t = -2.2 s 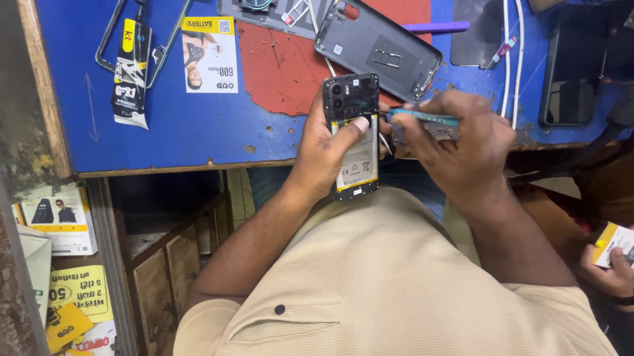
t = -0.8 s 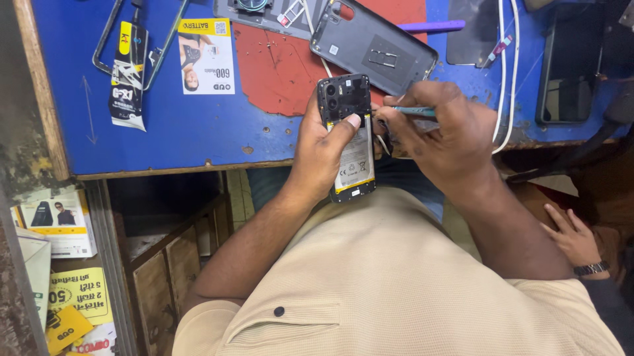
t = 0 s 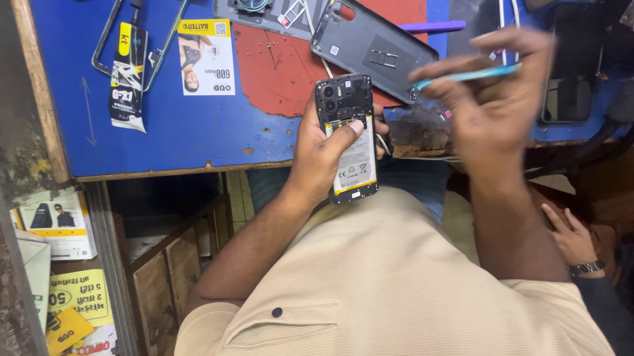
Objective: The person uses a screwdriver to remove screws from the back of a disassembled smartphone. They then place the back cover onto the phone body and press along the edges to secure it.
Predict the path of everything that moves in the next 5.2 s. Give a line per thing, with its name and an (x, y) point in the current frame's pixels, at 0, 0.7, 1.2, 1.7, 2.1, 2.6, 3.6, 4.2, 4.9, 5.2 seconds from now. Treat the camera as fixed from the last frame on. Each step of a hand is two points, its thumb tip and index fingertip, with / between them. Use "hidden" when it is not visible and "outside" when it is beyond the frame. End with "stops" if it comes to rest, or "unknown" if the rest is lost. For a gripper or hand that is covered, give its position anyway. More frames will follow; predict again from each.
teal precision screwdriver: (460, 77) (468, 77) (439, 115) (392, 121) (377, 135) (370, 132) (365, 130) (477, 83) (473, 95) (414, 103)
left hand: (359, 124)/(355, 92) (359, 128)/(355, 92) (365, 131)/(367, 93) (366, 133)/(366, 94) (370, 131)/(364, 95) (367, 130)/(364, 94) (364, 126)/(361, 94) (352, 112)/(367, 97) (357, 117)/(370, 99) (360, 117)/(373, 98)
right hand: (434, 78)/(480, 48) (455, 81)/(497, 59) (423, 117)/(476, 95) (378, 128)/(415, 108) (357, 136)/(392, 122) (354, 140)/(374, 124) (351, 137)/(361, 121) (461, 90)/(505, 69) (456, 94)/(510, 78) (407, 106)/(448, 91)

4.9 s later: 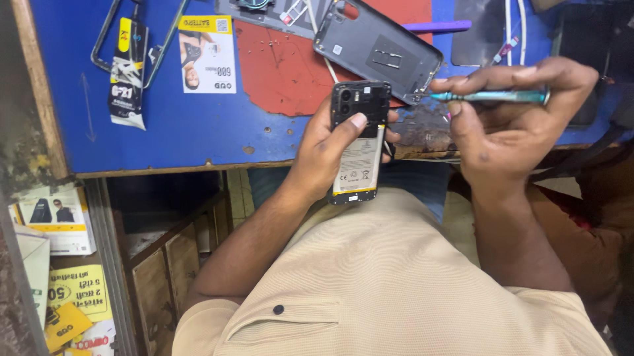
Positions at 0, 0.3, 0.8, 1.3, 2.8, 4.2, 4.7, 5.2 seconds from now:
teal precision screwdriver: (479, 96) (420, 103) (405, 106) (393, 116) (384, 120) hidden (506, 68) (486, 82)
left hand: (361, 115)/(374, 98) (364, 116)/(377, 97) (365, 116)/(377, 96) (364, 114)/(374, 92) (363, 118)/(371, 100) (360, 118)/(369, 99) (361, 111)/(374, 70) (366, 109)/(371, 76)
right hand: (462, 94)/(518, 80) (412, 106)/(455, 91) (397, 113)/(434, 96) (372, 110)/(408, 104) (356, 118)/(372, 100) (360, 120)/(368, 103) (482, 66)/(544, 45) (464, 90)/(510, 67)

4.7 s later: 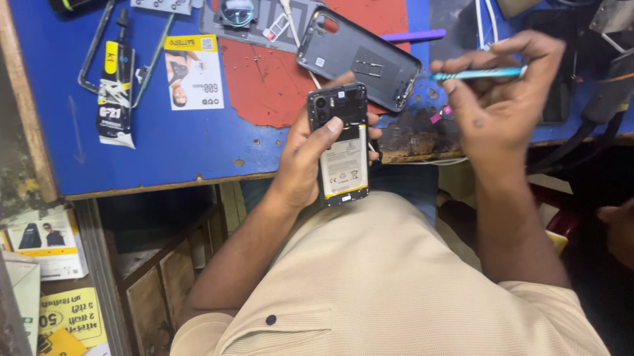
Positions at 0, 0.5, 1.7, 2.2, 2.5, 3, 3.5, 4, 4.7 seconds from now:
teal precision screwdriver: (472, 74) (455, 88) (424, 99) (408, 93) (402, 89) (398, 90) (401, 89) (400, 88) (406, 98)
left hand: (337, 121)/(348, 82) (342, 120)/(346, 88) (340, 129)/(343, 91) (345, 128)/(349, 92) stops
right hand: (450, 74)/(503, 52) (436, 97)/(474, 73) (407, 103)/(453, 75) (388, 100)/(440, 72) (381, 93)/(431, 65) (378, 94)/(427, 65) (380, 94)/(431, 67) (381, 91)/(431, 64) (385, 101)/(437, 76)

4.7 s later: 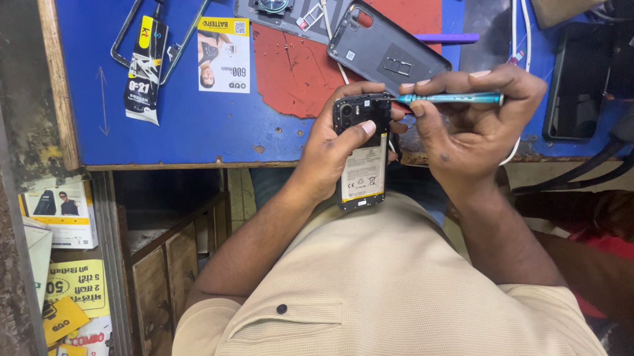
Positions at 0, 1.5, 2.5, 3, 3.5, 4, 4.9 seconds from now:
teal precision screwdriver: (442, 98) (430, 92) (410, 106) (409, 100) (410, 99) (412, 96) (408, 91)
right hand: (419, 100)/(479, 77) (410, 95)/(462, 70) (386, 108)/(426, 90) (390, 98)/(423, 81) (384, 98)/(416, 83) (381, 94)/(408, 80) (382, 100)/(403, 83)

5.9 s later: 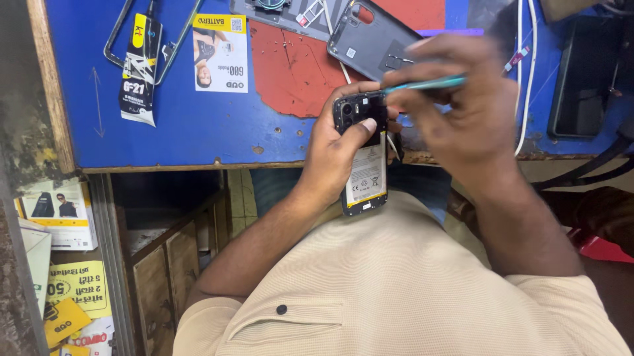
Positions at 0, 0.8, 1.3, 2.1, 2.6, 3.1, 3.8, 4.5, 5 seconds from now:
teal precision screwdriver: (418, 86) (436, 118) (430, 123) (438, 113) (423, 110) (425, 104) (422, 96) (422, 97) (502, 68)
left hand: (372, 122)/(375, 86) (369, 119)/(371, 84) (369, 120)/(370, 84) (369, 122)/(372, 85) (370, 123)/(369, 86) (369, 123)/(370, 84) (367, 121)/(364, 86) (368, 122)/(367, 86) (363, 118)/(362, 78)
right hand: (398, 98)/(430, 57) (421, 121)/(465, 102) (414, 126)/(449, 111) (421, 114)/(461, 98) (412, 117)/(433, 99) (409, 110)/(432, 84) (400, 101)/(419, 82) (396, 95)/(417, 77) (475, 70)/(536, 46)

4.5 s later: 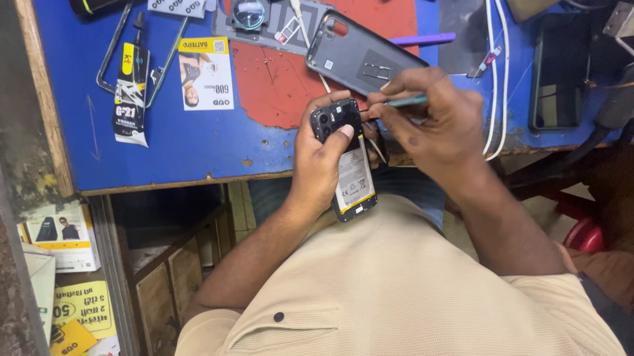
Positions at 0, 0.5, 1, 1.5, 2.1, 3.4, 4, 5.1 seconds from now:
teal precision screwdriver: (395, 104) (470, 71) (458, 95) (459, 100) (396, 110) (403, 116) (394, 122) (388, 109)
left hand: (350, 129)/(347, 95) (343, 127)/(340, 89) (349, 129)/(348, 101) (351, 131)/(353, 101) (352, 132)/(355, 103) stops
right hand: (372, 103)/(388, 85) (446, 75)/(498, 49) (443, 104)/(482, 75) (443, 108)/(489, 80) (386, 116)/(421, 92) (386, 120)/(423, 104) (379, 128)/(402, 112) (366, 116)/(393, 96)

